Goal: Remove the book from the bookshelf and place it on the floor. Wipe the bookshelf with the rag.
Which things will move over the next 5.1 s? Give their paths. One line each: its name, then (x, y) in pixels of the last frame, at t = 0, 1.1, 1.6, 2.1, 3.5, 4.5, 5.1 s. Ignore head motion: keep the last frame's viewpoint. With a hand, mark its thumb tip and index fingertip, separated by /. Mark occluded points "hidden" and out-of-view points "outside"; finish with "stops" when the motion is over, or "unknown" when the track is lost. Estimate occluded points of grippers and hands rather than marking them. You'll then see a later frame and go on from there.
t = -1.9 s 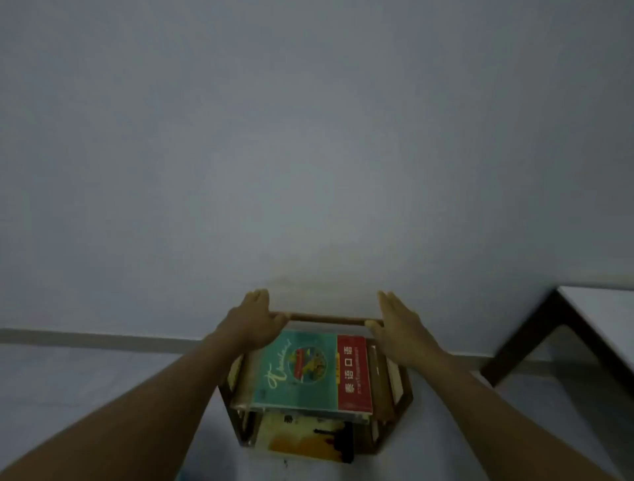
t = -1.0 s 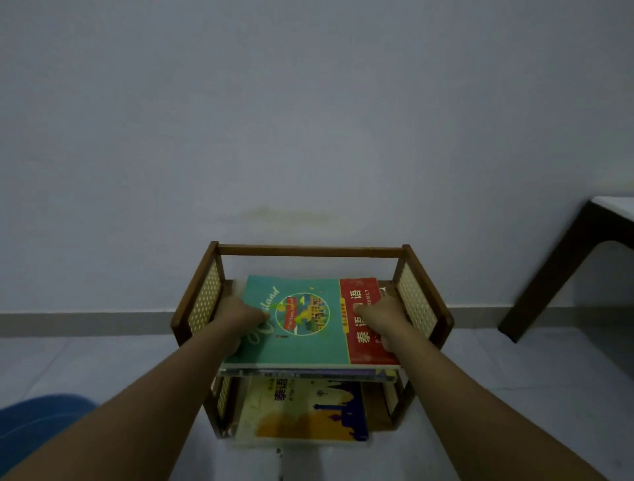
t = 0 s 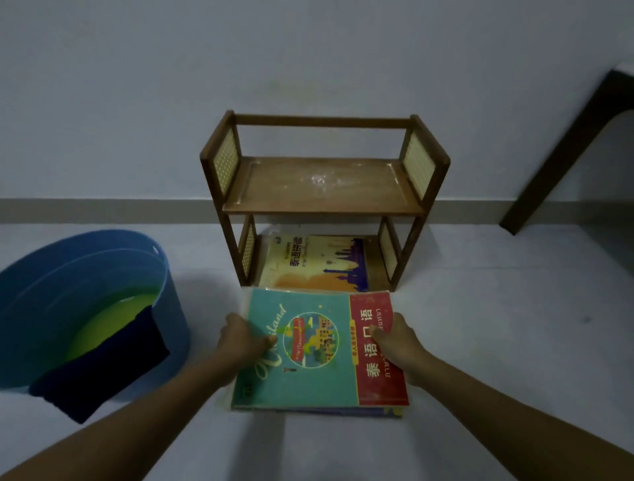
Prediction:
stack of books with green and red cover: (319, 349) (318, 403) (318, 403) (318, 403) hidden hidden hidden
yellow Thai textbook: (315, 263) (313, 267) (322, 266) (315, 336) (301, 305) stops
dark blue rag: (104, 367) (104, 367) (104, 367) (104, 367) (215, 246) (259, 174) (249, 173)
right hand: (367, 323)/(373, 322) (346, 262)/(358, 263) (356, 246)/(366, 253) (355, 320)/(365, 326) (228, 244)/(225, 209) (249, 187)/(255, 164) (227, 198)/(232, 161)

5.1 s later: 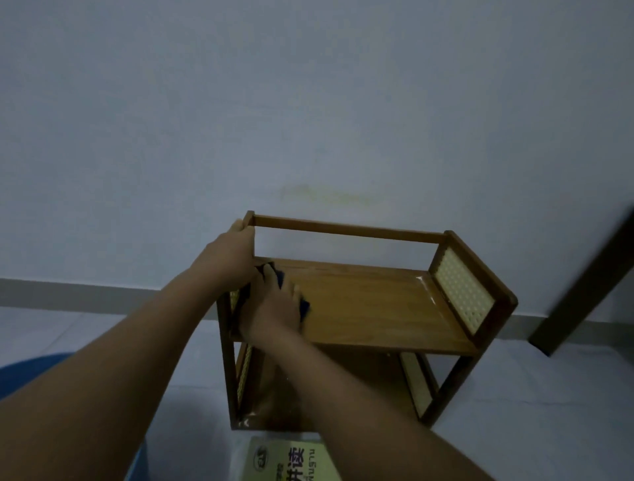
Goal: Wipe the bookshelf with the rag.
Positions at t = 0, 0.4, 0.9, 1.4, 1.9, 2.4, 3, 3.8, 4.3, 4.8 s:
dark blue rag: (275, 293) (385, 301) (408, 320) (399, 275) (278, 321) (414, 294) (411, 295) (403, 284) (396, 280) (297, 227)
left hand: (244, 257)/(253, 233) (249, 256)/(253, 233) (243, 258)/(254, 222) (243, 252)/(266, 218) (242, 261)/(233, 232) (250, 261)/(245, 242) (252, 262)/(247, 244) stops
right hand: (240, 315)/(251, 269) (374, 311)/(379, 297) (420, 332)/(411, 314) (379, 271)/(394, 256) (252, 344)/(244, 314) (416, 305)/(415, 293) (411, 301)/(407, 292) (384, 280)/(396, 265) (399, 288)/(397, 270) (319, 250)/(293, 221)

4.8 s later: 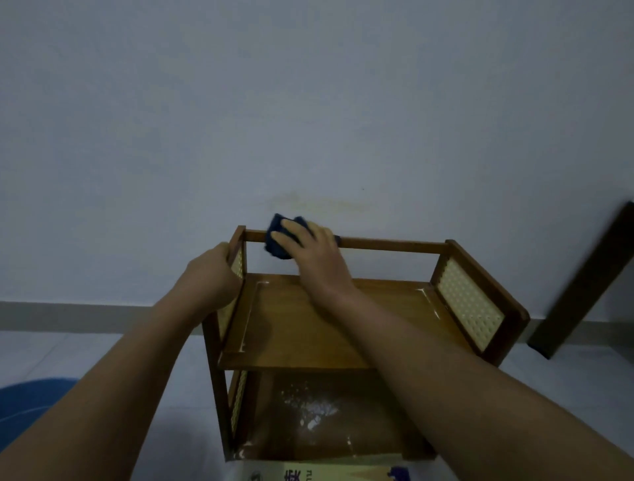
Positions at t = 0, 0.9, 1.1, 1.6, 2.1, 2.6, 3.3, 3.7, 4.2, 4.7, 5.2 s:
dark blue rag: (287, 236) (329, 414) (366, 386) (271, 401) (260, 420) (390, 416) (381, 391) (350, 404) (305, 422) (263, 425) (372, 386)
left hand: (231, 272)/(237, 256) (247, 408)/(241, 382) (248, 401)/(250, 388) (238, 411)/(243, 395) (242, 414)/(241, 390) (239, 412)/(244, 399) (242, 402)/(248, 398) (238, 405)/(246, 403) (237, 407)/(238, 394) (236, 413)/(235, 391) (236, 404)/(236, 387)
right hand: (309, 259)/(281, 231) (354, 449)/(318, 416) (379, 406)/(362, 375) (271, 419)/(267, 384) (257, 427)/(255, 416) (396, 428)/(394, 408) (386, 395)/(397, 372) (266, 381)/(262, 395) (314, 429)/(298, 419) (244, 440)/(243, 439) (371, 398)/(370, 370)

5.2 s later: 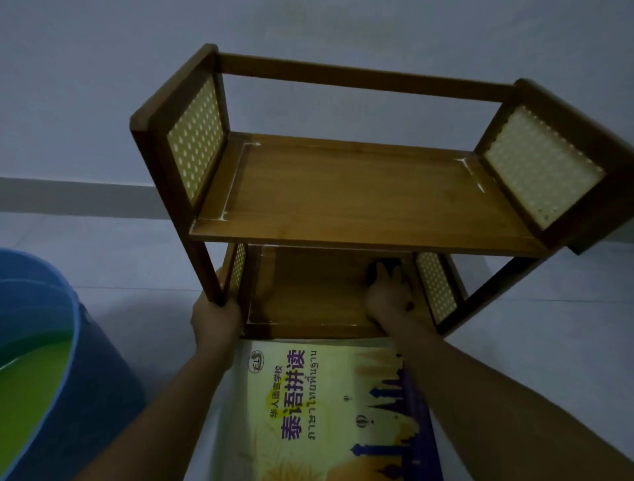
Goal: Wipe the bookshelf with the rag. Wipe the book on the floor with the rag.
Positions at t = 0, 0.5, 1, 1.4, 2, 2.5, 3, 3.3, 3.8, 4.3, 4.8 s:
yellow Thai textbook: (339, 417) (339, 417) (339, 417) (339, 417) (339, 417) (339, 417) (339, 417) (339, 417) (339, 417) (339, 417) (338, 402)
dark blue rag: (384, 276) (361, 265) (406, 323) (388, 449) (335, 401) (245, 437) outside (418, 388) (346, 353) (426, 399) (490, 443)
left hand: (232, 287)/(231, 271) (229, 293)/(230, 275) (243, 305)/(207, 293) outside/(243, 396) outside/(238, 395) outside/(228, 400) outside/(249, 387) outside/(252, 391) outside/(248, 381) outside/(301, 393) outside/(359, 446)
right hand: (382, 287)/(383, 260) (376, 277)/(367, 248) (420, 312)/(397, 282) (380, 472)/(381, 392) (340, 423)/(331, 366) (257, 454)/(242, 391) outside/(268, 465) (425, 400)/(422, 353) (352, 369)/(345, 319) (434, 412)/(427, 365) (490, 437)/(471, 398)

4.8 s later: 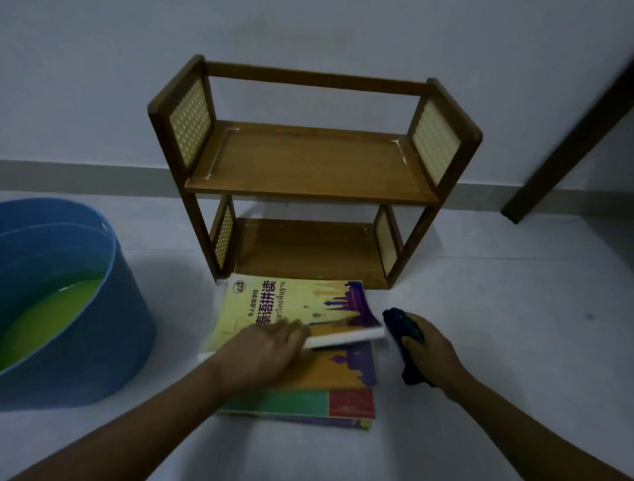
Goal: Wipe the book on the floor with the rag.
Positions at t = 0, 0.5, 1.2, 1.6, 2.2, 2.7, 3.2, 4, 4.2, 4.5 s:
yellow Thai textbook: (297, 315) (304, 345) (283, 354) (283, 354) (283, 354) (283, 354) (318, 291) (370, 315) (466, 354) (482, 375)
dark blue rag: (405, 339) (431, 318) (258, 375) (247, 339) (287, 365) (384, 355) (402, 385) stops
left hand: (304, 352)/(306, 332) (269, 304)/(283, 315) (242, 353)/(250, 317) (241, 358)/(249, 320) (236, 358)/(245, 320) (243, 413)/(266, 360) (256, 292)/(272, 263) (340, 315)/(331, 288) (432, 336)/(414, 295) (451, 327)/(442, 320)
right hand: (408, 339)/(398, 315) (430, 307)/(429, 284) (277, 386)/(247, 366) (265, 351)/(243, 321) (306, 379)/(281, 355) (376, 357)/(380, 328) (350, 305)/(347, 283) (429, 302)/(452, 258) (514, 325)/(514, 283) (521, 345)/(514, 315)

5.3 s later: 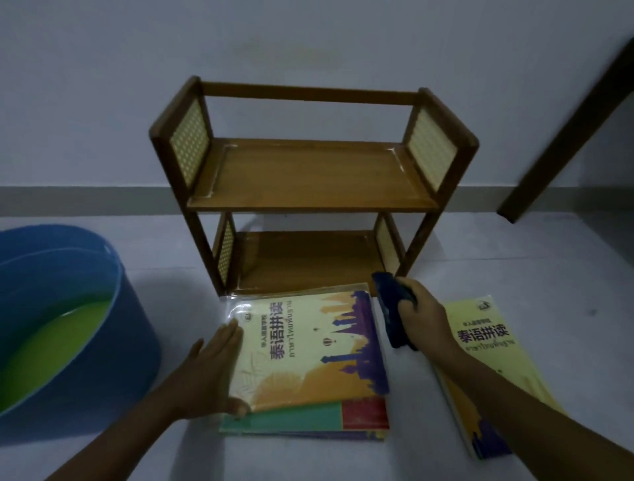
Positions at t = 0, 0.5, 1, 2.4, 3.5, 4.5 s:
yellow Thai textbook in plastic sleeve: (305, 349) (305, 349) (305, 349) (334, 307) (313, 376) (313, 376)
dark blue rag: (394, 307) (275, 322) (326, 330) (410, 373) (404, 349) (316, 294)
left hand: (256, 406)/(238, 322) (252, 407)/(234, 322) (253, 410)/(235, 324) (335, 311)/(344, 281) (270, 390)/(253, 323) (270, 405)/(243, 317)
right hand: (405, 302)/(394, 282) (302, 335)/(279, 304) (340, 355)/(327, 317) (405, 359)/(415, 323) (412, 363)/(400, 325) (316, 306)/(312, 272)

